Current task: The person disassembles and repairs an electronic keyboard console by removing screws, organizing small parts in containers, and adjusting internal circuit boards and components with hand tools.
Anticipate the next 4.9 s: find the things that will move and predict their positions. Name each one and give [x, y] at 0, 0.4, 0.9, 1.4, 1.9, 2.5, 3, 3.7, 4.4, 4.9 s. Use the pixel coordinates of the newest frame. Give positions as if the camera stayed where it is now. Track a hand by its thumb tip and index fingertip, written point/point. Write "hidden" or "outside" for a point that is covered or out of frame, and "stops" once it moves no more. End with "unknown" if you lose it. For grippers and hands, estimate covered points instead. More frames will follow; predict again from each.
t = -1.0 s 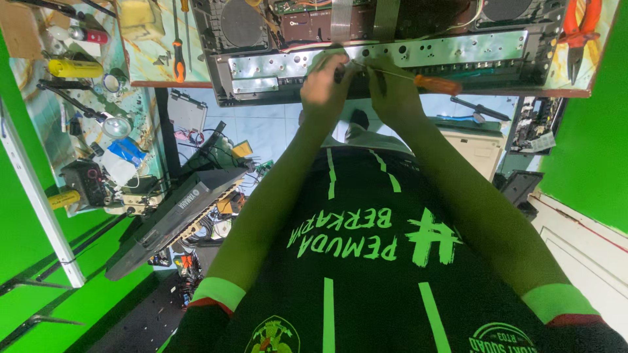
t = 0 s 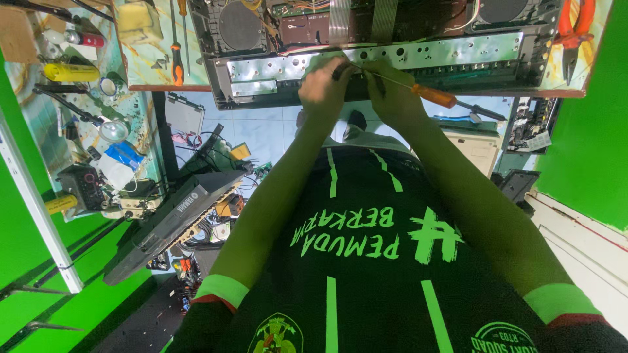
orange-handled screwdriver: [412, 87] [395, 70] [358, 70] [364, 61] [353, 43] [352, 33] [350, 30] [361, 44] [361, 44] [355, 47]
left hand: [354, 66]/[347, 61] [351, 66]/[343, 59] [355, 92]/[346, 59] [352, 71]/[362, 59] [351, 61]/[356, 34] [348, 40]/[355, 24] [355, 44]/[361, 19] [361, 55]/[369, 37] [352, 54]/[368, 41] [351, 58]/[358, 43]
right hand: [369, 76]/[367, 72] [365, 72]/[360, 68] [351, 81]/[352, 60] [394, 72]/[376, 40] [360, 51]/[353, 30] [367, 40]/[351, 16] [358, 34]/[361, 22] [372, 50]/[363, 31] [368, 57]/[367, 27] [359, 53]/[356, 35]

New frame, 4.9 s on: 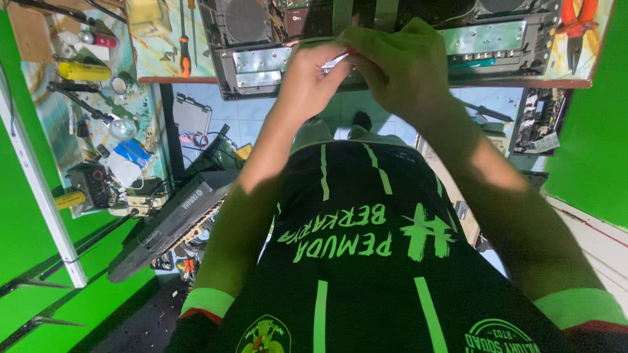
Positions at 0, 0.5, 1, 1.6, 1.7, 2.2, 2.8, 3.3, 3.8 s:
orange-handled screwdriver: [350, 52] [364, 47] [355, 46] [351, 34] [350, 31] [274, 25] [277, 65] [298, 74] hidden
left hand: [348, 64]/[355, 49] [350, 55]/[366, 33] [350, 52]/[365, 36] [350, 50]/[361, 32] [351, 45]/[360, 26] [271, 11]/[285, 6] [275, 61]/[287, 59] [291, 70]/[287, 62] [305, 86]/[302, 70]
right hand: [354, 58]/[350, 40] [356, 47]/[363, 29] [377, 43]/[357, 34] [360, 44]/[358, 25] [358, 34]/[354, 15] [369, 53]/[368, 46] [354, 58]/[359, 47] [377, 75]/[372, 70] [386, 74]/[388, 58]

